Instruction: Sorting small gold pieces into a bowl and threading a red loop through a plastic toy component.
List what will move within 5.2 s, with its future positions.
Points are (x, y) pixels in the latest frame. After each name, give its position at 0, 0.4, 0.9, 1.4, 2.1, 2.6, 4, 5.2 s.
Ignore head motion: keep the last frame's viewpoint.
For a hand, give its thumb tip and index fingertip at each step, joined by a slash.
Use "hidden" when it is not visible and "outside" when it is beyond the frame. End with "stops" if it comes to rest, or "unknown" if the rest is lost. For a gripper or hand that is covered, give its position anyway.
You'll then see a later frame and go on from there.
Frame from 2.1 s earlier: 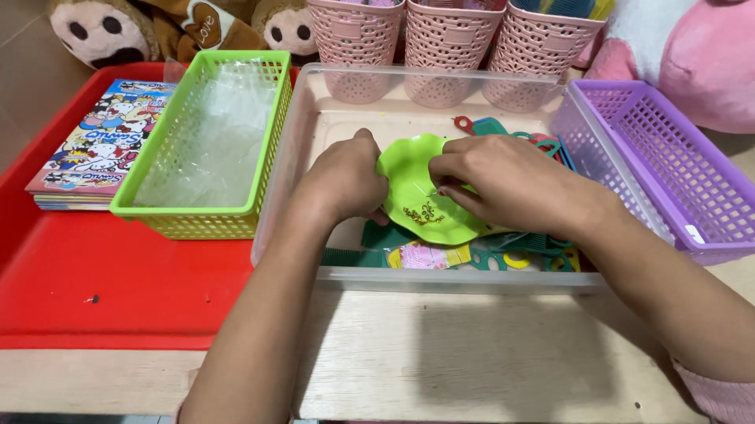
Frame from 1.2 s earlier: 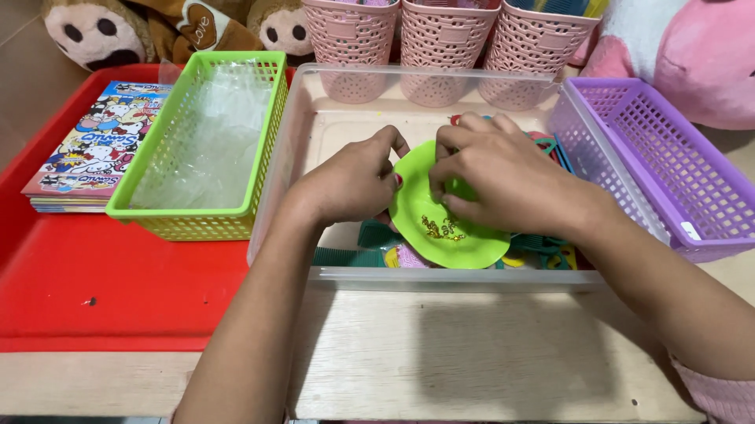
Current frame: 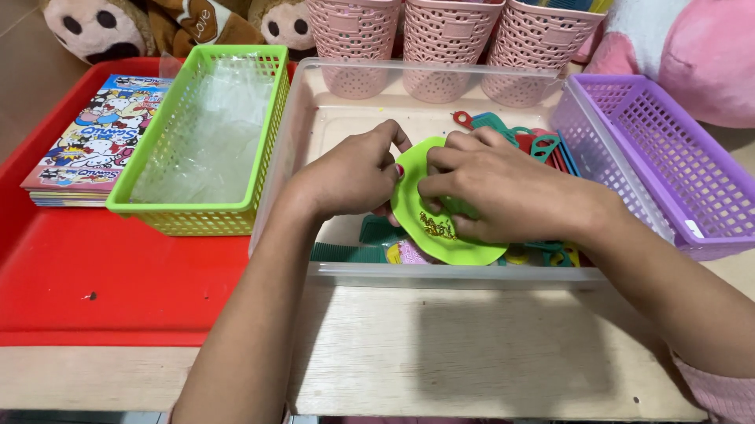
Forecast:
green scalloped bowl: (448, 201) (449, 202) (445, 198) (432, 176) (420, 179) stops
small gold piece: hidden hidden hidden (432, 181) (435, 155) (435, 135) (440, 127) (445, 117)
left hand: (393, 167)/(406, 161) (395, 168)/(406, 160) (392, 165)/(403, 157) (371, 172)/(383, 150) (406, 137)/(410, 121) (424, 143)/(433, 130) (433, 121)/(423, 126) (435, 116)/(427, 127)
right hand: (451, 219)/(429, 208) (448, 223)/(445, 225) (442, 221)/(443, 214) (447, 188)/(438, 180) (442, 156)/(441, 146) (451, 133)/(452, 125) (446, 117)/(452, 110) (447, 103)/(462, 102)

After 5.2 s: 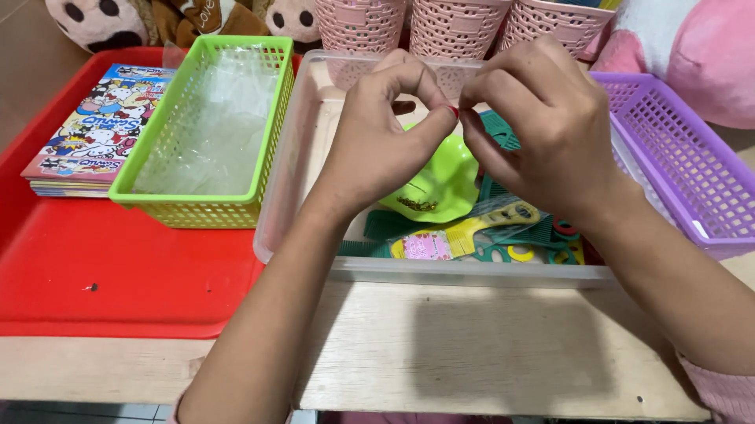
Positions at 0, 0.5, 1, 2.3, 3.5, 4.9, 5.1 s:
green scalloped bowl: (427, 174) (427, 174) (427, 174) (427, 174) (439, 185) (436, 174) (436, 174)
small gold piece: (457, 111) (458, 105) (460, 115) (451, 123) (436, 184) stops
left hand: (446, 110)/(438, 121) (435, 104)/(429, 113) (445, 117)/(442, 114) (387, 160)/(371, 96) (369, 186)/(367, 160) (425, 145)/(421, 143) (427, 150)/(429, 144)
right hand: (459, 97)/(475, 96) (464, 102)/(466, 92) (471, 100)/(474, 102) (469, 116)/(464, 123) (451, 176)/(448, 170) (457, 167)/(460, 158) (448, 159)/(455, 147)

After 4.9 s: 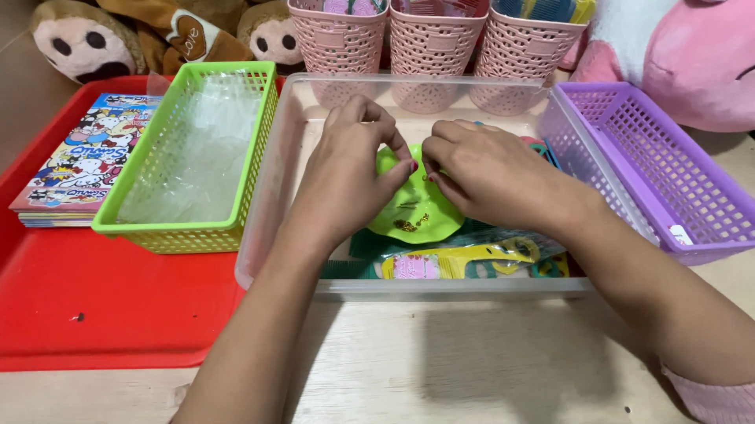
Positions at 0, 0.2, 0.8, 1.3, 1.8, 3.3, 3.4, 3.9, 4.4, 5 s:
small gold piece: (427, 177) (419, 166) (417, 153) (418, 138) (424, 126) (421, 134) (423, 135) (421, 140) (428, 123) (423, 186)
left hand: (404, 163)/(400, 162) (407, 168)/(409, 162) (409, 156)/(409, 153) (407, 142)/(412, 138) (396, 114)/(399, 105) (415, 131)/(411, 133) (414, 137)/(411, 139) (408, 144)/(405, 149) (428, 127)/(424, 112) (376, 198)/(355, 148)
right hand: (438, 183)/(441, 174) (429, 175)/(435, 164) (430, 158)/(438, 149) (430, 134)/(434, 130) (433, 122)/(430, 123) (427, 131)/(442, 132) (425, 131)/(443, 136) (431, 137)/(441, 136) (434, 124)/(443, 113) (438, 183)/(436, 179)

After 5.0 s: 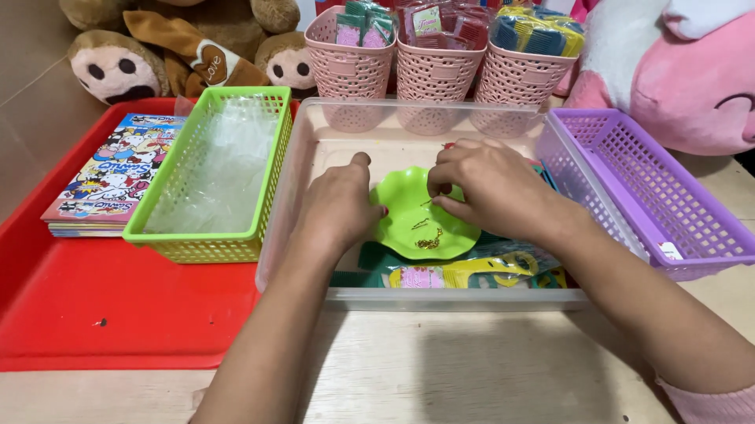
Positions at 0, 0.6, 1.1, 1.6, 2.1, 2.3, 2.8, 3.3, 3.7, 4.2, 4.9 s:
small gold piece: hidden hidden hidden (429, 179) (431, 153) (431, 153) (429, 154) (433, 158) (430, 159) (434, 164) (449, 154)
left hand: (382, 214)/(363, 167) (392, 208)/(374, 171) (398, 209)/(379, 174) (417, 158)/(419, 157) (425, 156)/(434, 149) (426, 156)/(431, 149) (423, 152)/(429, 156) (431, 158)/(433, 151) (426, 161)/(427, 158) (429, 162)/(433, 162) (443, 151)/(439, 160)
right hand: (442, 200)/(440, 196) (444, 222)/(443, 217) (441, 233)/(444, 229) (432, 183)/(444, 177) (432, 144)/(442, 143) (436, 146)/(435, 145) (434, 150)/(432, 146) (437, 150)/(440, 151) (434, 151)/(432, 147) (440, 159)/(437, 146) (458, 149)/(464, 152)

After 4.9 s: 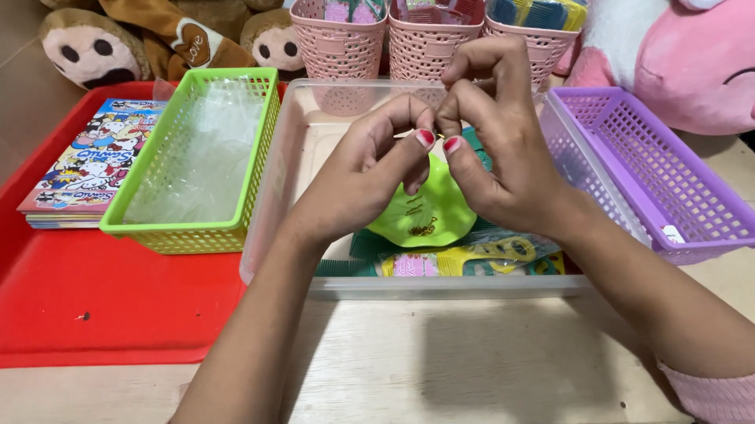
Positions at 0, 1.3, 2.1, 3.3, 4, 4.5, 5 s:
small gold piece: (439, 137) (433, 124) (419, 125) (415, 133) (411, 142) (429, 132) (433, 120)
left hand: (433, 133)/(429, 143) (430, 126)/(421, 135) (416, 128)/(413, 132) (407, 140)/(407, 148) (406, 143)/(403, 153) (425, 120)/(421, 122) (428, 121)/(423, 121)
right hand: (447, 130)/(455, 134) (435, 113)/(447, 107) (434, 116)/(434, 112) (421, 116)/(424, 125) (412, 138)/(421, 133) (438, 125)/(441, 119) (436, 122)/(434, 147)

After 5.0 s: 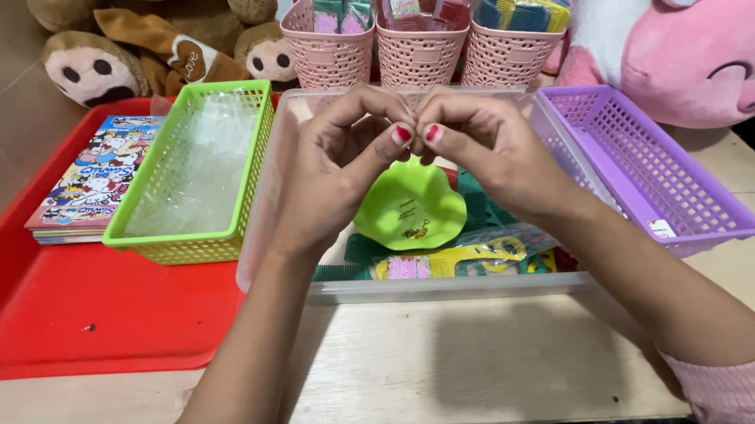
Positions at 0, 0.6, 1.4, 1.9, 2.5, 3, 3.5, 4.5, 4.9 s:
small gold piece: (416, 130) (416, 125) (416, 135) (413, 126) (407, 137) (410, 136) (406, 204) hidden hidden
left hand: (410, 131)/(406, 131) (407, 124)/(404, 131) (367, 143)/(412, 121) (397, 122)/(398, 111) (391, 143)/(394, 144) (394, 134)/(380, 146) (390, 192)/(352, 149) (382, 211)/(361, 173) (381, 211)/(361, 171)
right hand: (421, 131)/(421, 154) (425, 120)/(436, 113) (429, 146)/(413, 157) (417, 134)/(421, 139) (415, 130)/(416, 124) (421, 133)/(427, 125) (426, 190)/(429, 186) (421, 204)/(420, 214) (428, 197)/(421, 215)

